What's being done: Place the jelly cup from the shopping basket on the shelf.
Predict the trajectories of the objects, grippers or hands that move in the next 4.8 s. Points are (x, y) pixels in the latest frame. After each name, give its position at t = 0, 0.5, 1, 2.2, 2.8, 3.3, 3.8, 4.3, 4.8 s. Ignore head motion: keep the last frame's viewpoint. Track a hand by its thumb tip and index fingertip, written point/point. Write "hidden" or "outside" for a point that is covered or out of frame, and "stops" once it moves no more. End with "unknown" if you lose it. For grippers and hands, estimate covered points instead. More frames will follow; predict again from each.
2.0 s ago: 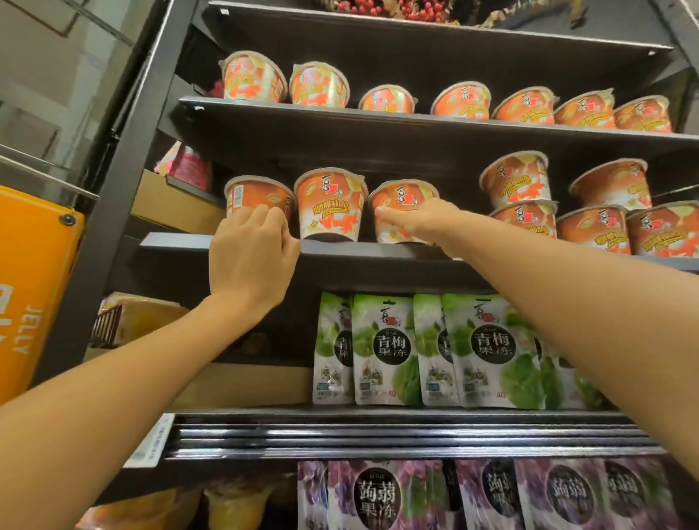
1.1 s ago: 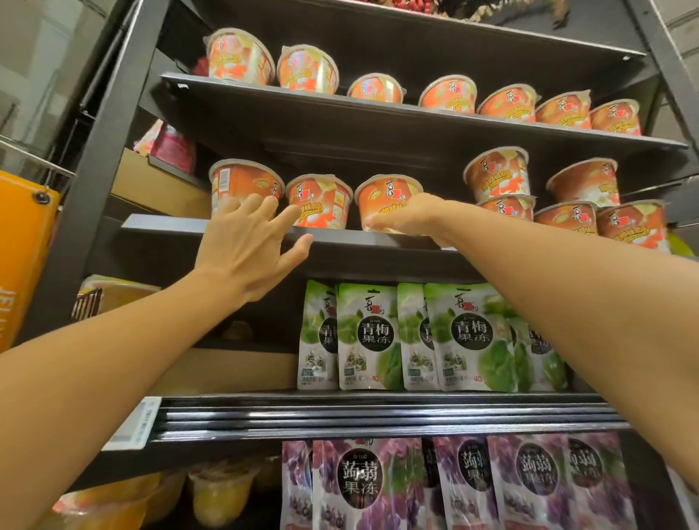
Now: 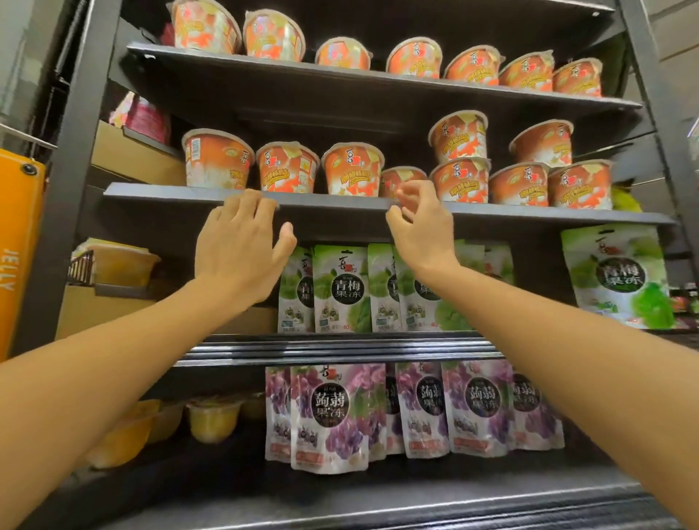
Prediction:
orange jelly cup: hidden hidden hidden hidden hidden hidden outside (230, 244) (244, 119)
orange jelly cup: hidden hidden hidden hidden hidden hidden outside (468, 270) (409, 123)
left hand: (287, 220)/(271, 207) (346, 483)/(353, 473) unknown
right hand: (393, 205)/(401, 187) (459, 476)/(455, 463) unknown

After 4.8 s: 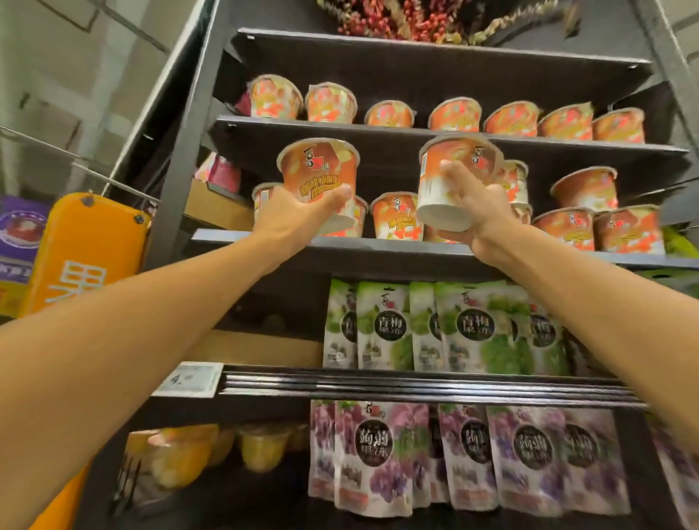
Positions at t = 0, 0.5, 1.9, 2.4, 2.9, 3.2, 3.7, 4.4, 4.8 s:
orange jelly cup: (319, 184) (318, 194) (321, 169) (373, 152) (372, 157) (371, 165) (372, 172) stops
orange jelly cup: (457, 181) (454, 150) (424, 183) stops
left hand: (351, 185)/(322, 191) (338, 189)/(321, 205) (347, 170)/(325, 181) (398, 166)/(343, 155) (393, 170)/(330, 144) (390, 177)/(336, 170) (373, 168)/(337, 169) (405, 354)/(407, 378) outside
right hand: (438, 156)/(458, 185) (436, 139)/(485, 139) (443, 206)/(439, 231) (439, 214)/(446, 244) (441, 212)/(446, 241) (439, 212)/(445, 241) (441, 212)/(444, 239) (495, 308)/(484, 332) outside

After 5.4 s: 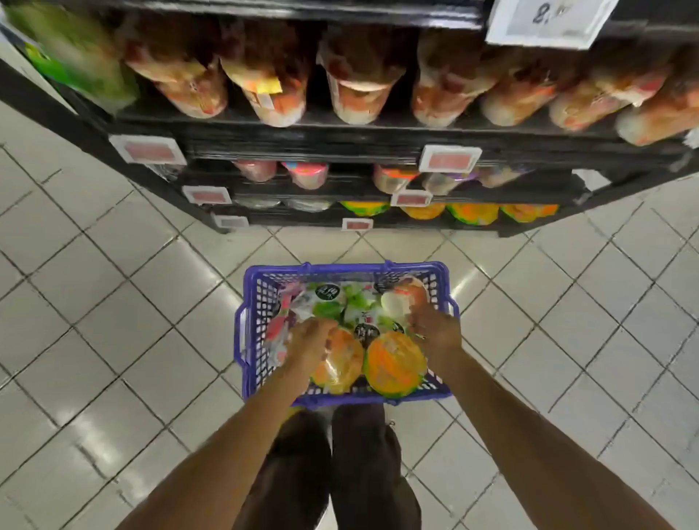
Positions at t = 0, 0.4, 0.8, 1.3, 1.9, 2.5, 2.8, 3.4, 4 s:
orange jelly cup: (404, 297) (403, 298) (394, 299) (332, 290) hidden hidden hidden hidden hidden
left hand: (334, 322)/(336, 329) (368, 306)/(363, 302) (368, 306)/(365, 305) (296, 296)/(313, 270) unknown
right hand: (413, 315)/(411, 314) (402, 281)/(398, 293) (397, 293)/(396, 306) (355, 319)/(356, 283) unknown

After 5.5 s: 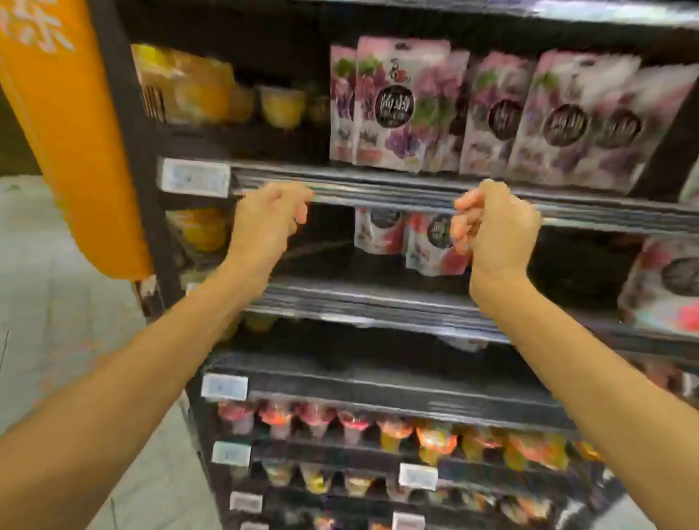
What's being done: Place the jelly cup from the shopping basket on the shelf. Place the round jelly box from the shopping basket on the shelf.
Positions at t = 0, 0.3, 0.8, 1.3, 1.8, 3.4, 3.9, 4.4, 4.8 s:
left hand: (301, 192)/(312, 201) (311, 516)/(317, 524) outside outside outside outside outside outside outside
right hand: (478, 189)/(458, 208) (426, 498)/(413, 508) outside outside outside outside unknown

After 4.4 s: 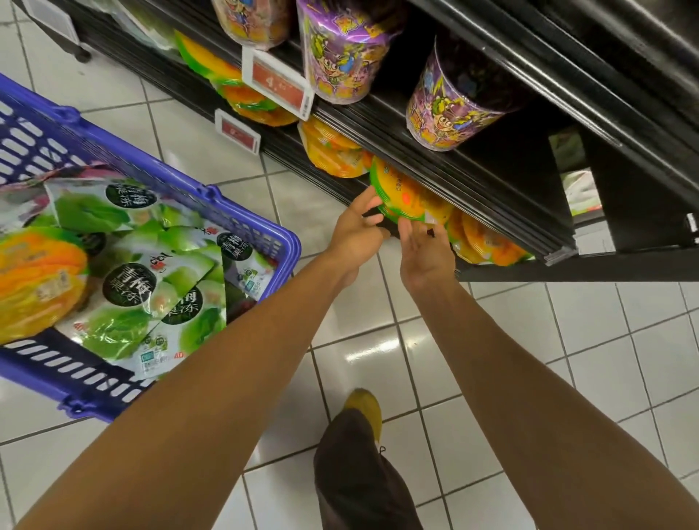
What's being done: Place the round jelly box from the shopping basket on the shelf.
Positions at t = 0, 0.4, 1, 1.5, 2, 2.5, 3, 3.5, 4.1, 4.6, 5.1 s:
round orange and green jelly box: (411, 195) (426, 201) (426, 201) (426, 201) (426, 201) (426, 201) (426, 201) (426, 201) hidden hidden hidden
round orange and green jelly box: (35, 283) (35, 283) (37, 277) (111, 289) (289, 260) (384, 214) (377, 224) (385, 227) (424, 202) (415, 198) (415, 198)
left hand: (384, 235)/(381, 183) (259, 230)/(265, 216) (38, 277)/outside (86, 283)/(45, 278) (257, 262)/(233, 239) (346, 212)/(333, 185) (343, 228)/(327, 205) (351, 227)/(336, 201) (397, 211)/(377, 175) (384, 225)/(374, 202) (202, 279)/(203, 268)
right hand: (409, 236)/(421, 203) (306, 257)/(307, 240) (56, 299)/(101, 282) (129, 304)/(178, 293) (301, 287)/(325, 268) (398, 243)/(417, 228) (392, 248)/(410, 231) (401, 252)/(416, 241) (435, 227)/(442, 207) (419, 235)/(422, 220) (277, 280)/(288, 262)

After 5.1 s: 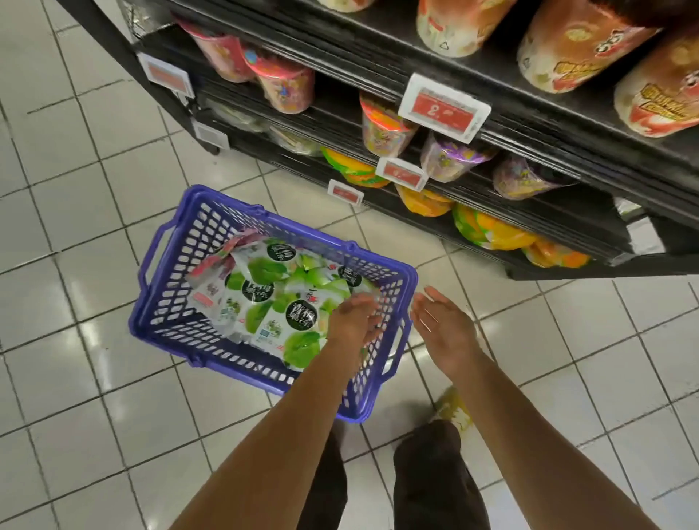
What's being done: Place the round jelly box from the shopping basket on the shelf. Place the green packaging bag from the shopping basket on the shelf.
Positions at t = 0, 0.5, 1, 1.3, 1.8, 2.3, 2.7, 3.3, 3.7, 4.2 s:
green plum jelly bag: (301, 317) (299, 317) (315, 336) (296, 339) (232, 257) hidden hidden hidden hidden hidden
green plum jelly bag: (339, 327) (334, 329) (351, 333) (338, 335) (375, 256) hidden hidden hidden hidden hidden
left hand: (375, 308)/(379, 302) (291, 332)/(284, 327) (310, 330)/(300, 338) (284, 337)/(282, 337) (176, 223)/(181, 224) unknown
right hand: (420, 303)/(420, 289) (345, 337)/(344, 324) (321, 348)/(342, 332) (315, 346)/(332, 334) (400, 240)/(365, 244) unknown

